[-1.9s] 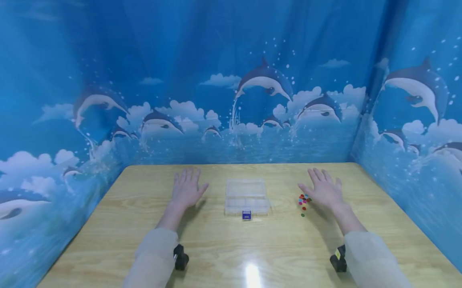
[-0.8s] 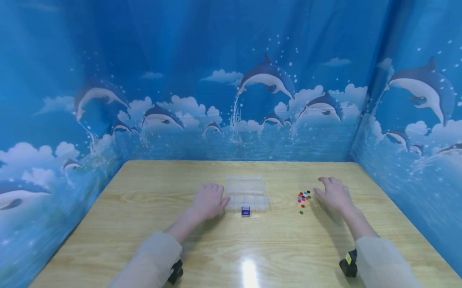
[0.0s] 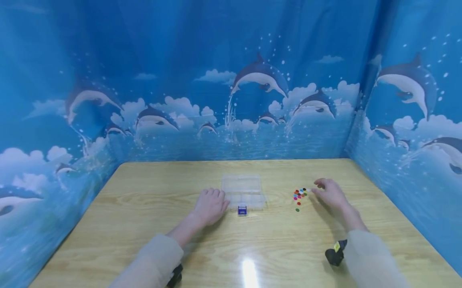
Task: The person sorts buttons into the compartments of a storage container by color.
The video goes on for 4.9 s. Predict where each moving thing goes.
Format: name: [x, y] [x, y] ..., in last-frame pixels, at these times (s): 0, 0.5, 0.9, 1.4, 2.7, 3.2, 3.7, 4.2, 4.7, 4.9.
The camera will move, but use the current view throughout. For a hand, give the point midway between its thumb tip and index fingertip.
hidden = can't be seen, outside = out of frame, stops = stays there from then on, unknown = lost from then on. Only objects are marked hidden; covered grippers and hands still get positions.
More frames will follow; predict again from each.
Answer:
pale translucent button: [309, 191] [309, 191] [309, 191] [309, 191] [309, 193] [311, 191] [307, 185] [297, 181] [281, 178] [277, 178]
right hand: [314, 187] [313, 187] [312, 190] [311, 191] [310, 194] [312, 190] [307, 183] [297, 179] [283, 176] [278, 177]

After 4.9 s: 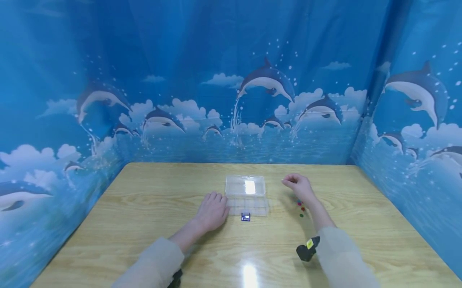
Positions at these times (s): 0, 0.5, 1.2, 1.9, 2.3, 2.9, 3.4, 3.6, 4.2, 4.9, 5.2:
pale translucent button: [282, 182] [269, 183] [250, 186] [243, 190] [238, 191] [232, 194] [232, 194] hidden hidden hidden hidden
right hand: [283, 180] [270, 182] [251, 186] [242, 189] [238, 191] [233, 193] [232, 193] [233, 191] [251, 186] [283, 183] [294, 184]

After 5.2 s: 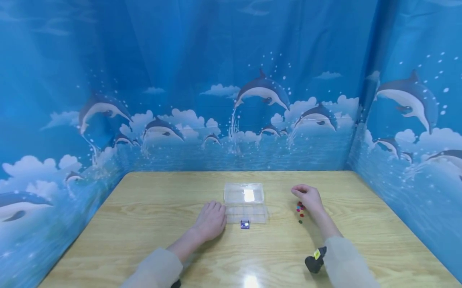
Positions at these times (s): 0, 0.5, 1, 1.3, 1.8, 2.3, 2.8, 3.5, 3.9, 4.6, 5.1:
white button: hidden hidden hidden hidden hidden hidden hidden hidden [302, 201] [296, 194] [285, 190]
right hand: [292, 190] [305, 195] [305, 202] [305, 204] [304, 205] [305, 206] [303, 205] [302, 207] [303, 204] [298, 193] [286, 190]

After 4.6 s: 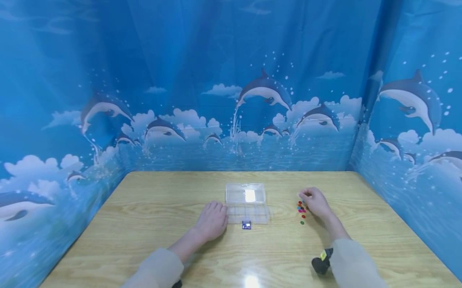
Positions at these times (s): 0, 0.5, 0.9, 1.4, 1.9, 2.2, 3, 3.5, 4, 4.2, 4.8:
white button: [298, 194] [287, 190] [278, 190] [264, 190] [252, 192] [245, 194] [235, 199] [233, 203] [233, 208] stops
right hand: [300, 194] [288, 190] [279, 190] [265, 190] [252, 193] [246, 196] [236, 199] [234, 202] [235, 198] [239, 195] [254, 189]

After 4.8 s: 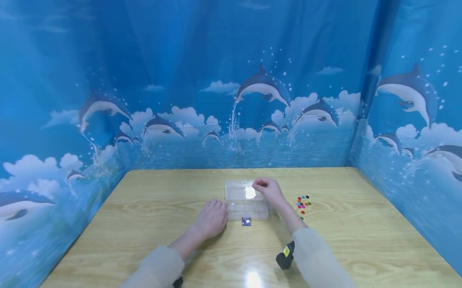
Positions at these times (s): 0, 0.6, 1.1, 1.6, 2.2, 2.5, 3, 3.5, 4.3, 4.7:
right hand: [253, 186] [272, 184] [289, 185] [304, 187] [310, 190] [312, 194] [310, 196] stops

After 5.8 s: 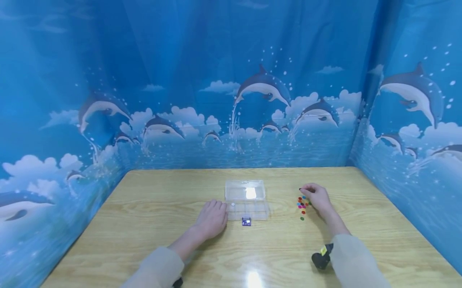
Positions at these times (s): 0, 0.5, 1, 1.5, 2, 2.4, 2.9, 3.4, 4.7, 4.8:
black button: [300, 189] [289, 188] [279, 187] [267, 188] [256, 190] [247, 194] [243, 195] [242, 207] stops
right hand: [301, 189] [291, 188] [280, 187] [269, 189] [257, 192] [248, 194] [244, 196] [242, 196] [280, 190] [283, 190]

